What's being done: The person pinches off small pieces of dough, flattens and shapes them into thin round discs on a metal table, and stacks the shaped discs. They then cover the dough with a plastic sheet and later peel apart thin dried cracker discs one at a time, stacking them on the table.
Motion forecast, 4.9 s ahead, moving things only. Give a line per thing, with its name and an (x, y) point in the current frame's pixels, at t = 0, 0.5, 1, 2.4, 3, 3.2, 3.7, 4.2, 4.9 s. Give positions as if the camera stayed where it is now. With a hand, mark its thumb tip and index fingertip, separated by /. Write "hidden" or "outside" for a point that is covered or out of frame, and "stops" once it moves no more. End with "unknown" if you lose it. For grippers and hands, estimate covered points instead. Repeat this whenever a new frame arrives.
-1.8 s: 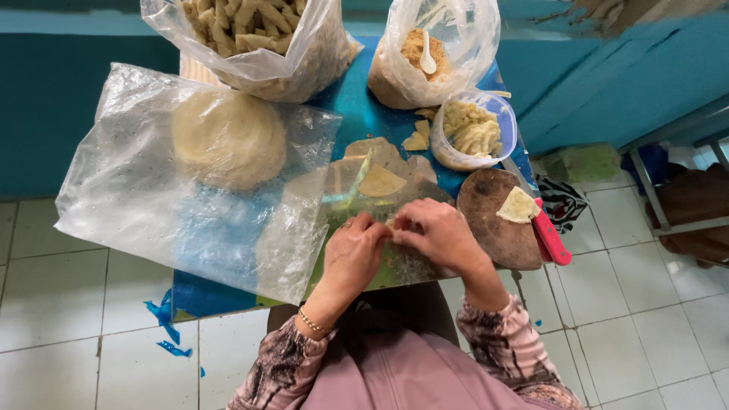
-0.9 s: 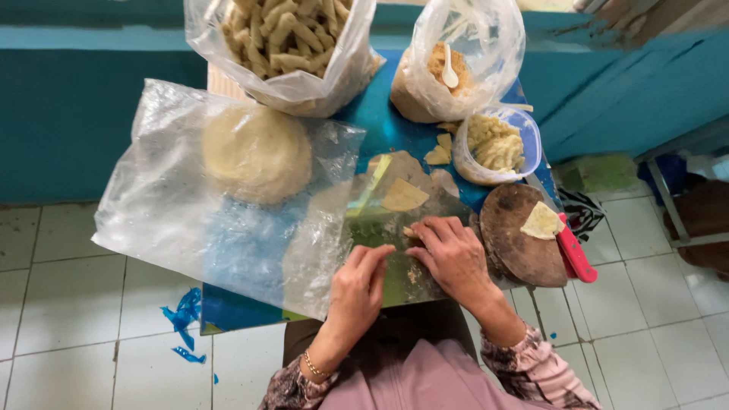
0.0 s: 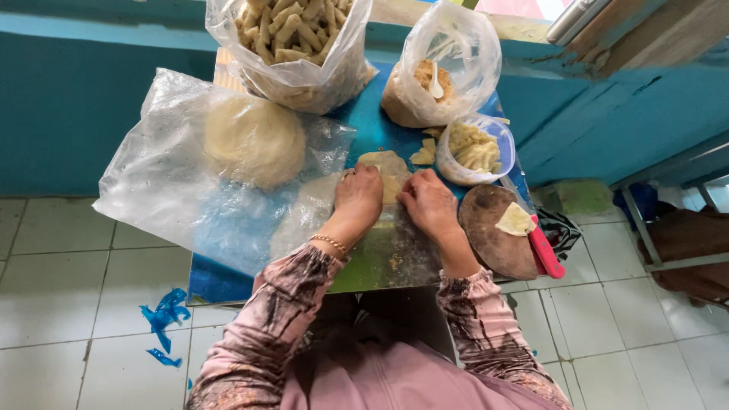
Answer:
triangular dough wrapper: (391, 189) (386, 214) (384, 215) (380, 221) stops
left hand: (373, 190)/(372, 179) (372, 209)/(367, 205) (363, 240)/(373, 223) (367, 258)/(372, 238) (366, 257)/(371, 238) (366, 256)/(371, 238) (366, 258)/(371, 239) stops
right hand: (399, 193)/(408, 190) (403, 217)/(401, 209) (414, 280)/(391, 261) (469, 192)/(457, 184) (472, 181)/(470, 171) (446, 197)/(432, 182) (406, 228)/(387, 209) (455, 131)/(444, 115) (426, 81)/(427, 75)

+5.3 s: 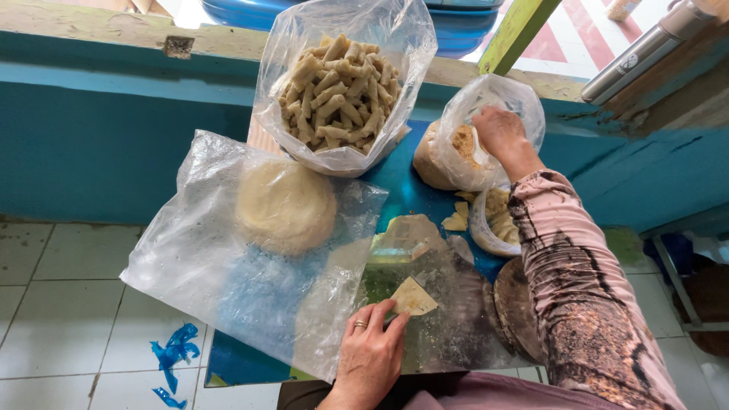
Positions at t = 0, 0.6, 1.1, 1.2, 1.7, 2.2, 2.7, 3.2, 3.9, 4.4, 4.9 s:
white plastic spoon: (478, 149) (474, 139) (470, 130) (469, 128) (497, 142) (501, 150) (446, 271) (423, 292) (450, 252) hidden hidden
left hand: (400, 335)/(405, 314) (402, 337)/(407, 315) (401, 335)/(406, 315) (401, 335)/(406, 315) (397, 334)/(405, 312) (407, 330)/(411, 309) (393, 324)/(398, 306) (393, 306)/(406, 290) (395, 311)/(398, 292) (387, 302)/(384, 299) (391, 296)/(389, 288)
right hand: (479, 124)/(471, 124) (470, 125)/(469, 112) (480, 132)/(473, 129) (481, 127)/(474, 127) (504, 134)/(500, 131) (513, 142)/(510, 139) (467, 262)/(461, 257) (440, 297)/(431, 284) (475, 253)/(470, 242) (471, 156)/(477, 147) (420, 301)/(427, 293)

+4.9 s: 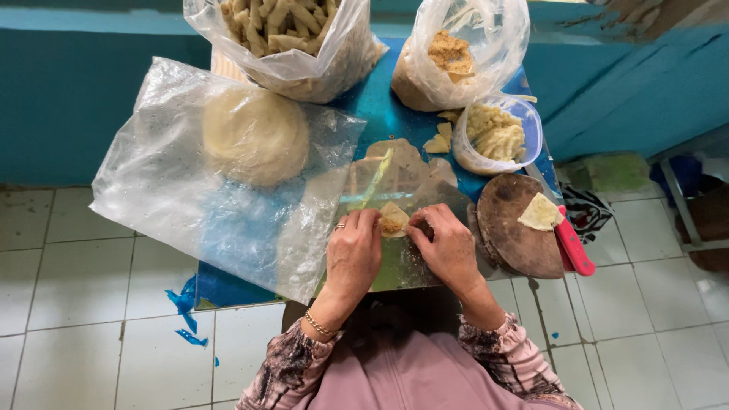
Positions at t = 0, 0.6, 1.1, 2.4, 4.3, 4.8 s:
thin dough scraps: (437, 140) (437, 140) (437, 140) (437, 140) (437, 140) (435, 168)
left hand: (377, 224)/(375, 216) (384, 238)/(390, 219) (382, 221)/(389, 218) (395, 225)/(394, 223) (391, 224)/(398, 216) (391, 218)/(396, 211)
right hand: (407, 227)/(414, 219) (403, 240)/(403, 227) (396, 223)/(400, 218) (410, 237)/(409, 229) outside (443, 150)/(439, 147)

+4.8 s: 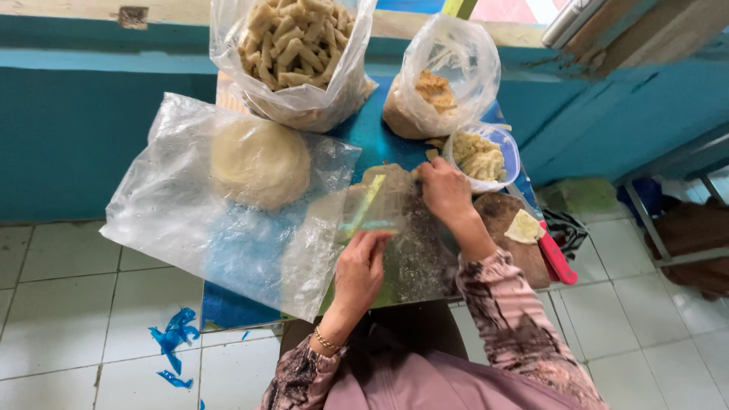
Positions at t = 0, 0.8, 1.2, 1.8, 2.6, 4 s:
thin dough scraps: (422, 193) (420, 229) (414, 221) (422, 226) (417, 228) (399, 244)
left hand: (383, 240)/(388, 234) (408, 230)/(409, 227) (409, 228)/(405, 227) (396, 243)/(401, 243) (395, 237)/(399, 231) (403, 241)/(409, 240)
right hand: (428, 178)/(423, 176) (430, 236)/(428, 213) (430, 225)/(431, 220) (444, 220)/(441, 213) (449, 218)/(449, 208) (434, 159)/(427, 149)

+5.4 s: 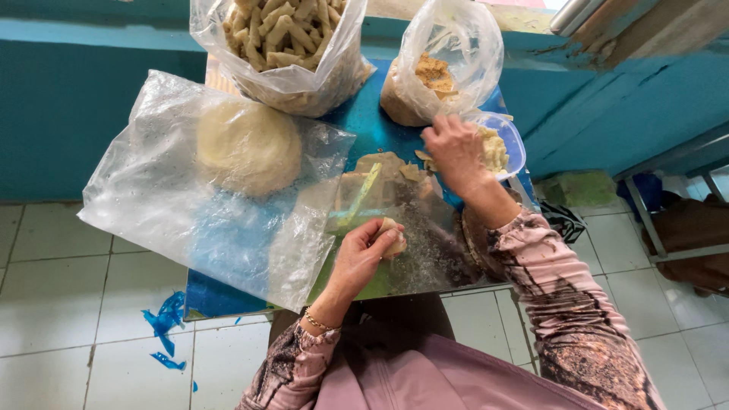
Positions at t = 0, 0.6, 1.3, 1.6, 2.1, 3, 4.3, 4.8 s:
red-handled knife: (548, 236) (548, 236) (548, 236) (548, 236) (548, 236) (548, 236) (533, 227) (577, 251)
folded thin dough sheet: (521, 222) (521, 222) (521, 222) (521, 222) (516, 223) (482, 235) (476, 233) (524, 249)
thin dough scraps: (391, 236) (401, 218) (421, 217) (423, 145) (419, 161) (431, 157) stops
left hand: (393, 232)/(401, 231) (399, 224)/(405, 215) (422, 220)/(419, 215) (423, 147)/(422, 141) (412, 161)/(412, 147) (465, 243)/(465, 231) (461, 231)/(458, 213) (517, 232)/(514, 215)
right hand: (431, 153)/(432, 147) (424, 218)/(414, 213) (462, 240)/(461, 232) (461, 270)/(460, 262) (497, 250)/(506, 236) (482, 238)/(483, 217) (532, 243)/(541, 231) (567, 276)/(582, 254)

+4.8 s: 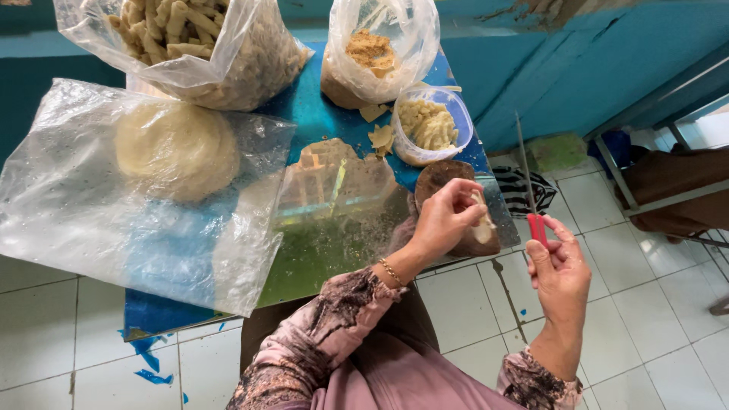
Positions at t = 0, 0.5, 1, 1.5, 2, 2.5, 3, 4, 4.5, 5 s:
red-handled knife: (534, 216) (483, 261) (473, 253) (534, 316) (545, 256) (547, 241) (589, 234) (489, 199) (484, 190) (484, 190)
folded thin dough sheet: (482, 221) (461, 216) (463, 220) (463, 220) (463, 220) (463, 220) (476, 227) (448, 212) (448, 212) (453, 205)
square dough offcut: hidden hidden hidden (470, 221) (470, 221) (470, 221) (454, 196) (425, 150) (382, 134) (383, 132)
left hand: (479, 205)/(475, 188) (436, 227)/(439, 215) (438, 223)/(439, 213) (442, 221)/(443, 205) (453, 264)/(466, 243) (455, 268)/(465, 247) (470, 222)/(473, 221) (419, 149)/(416, 137) (377, 122)/(373, 114) (375, 108)/(376, 96)
right hand: (533, 242)/(545, 219) (495, 291)/(496, 256) (476, 288)/(482, 248) (552, 349)/(556, 304) (564, 269)/(551, 245) (576, 250)/(550, 231) (608, 250)/(604, 228) (493, 200)/(489, 179) (503, 195)/(507, 178) (452, 209)/(459, 197)

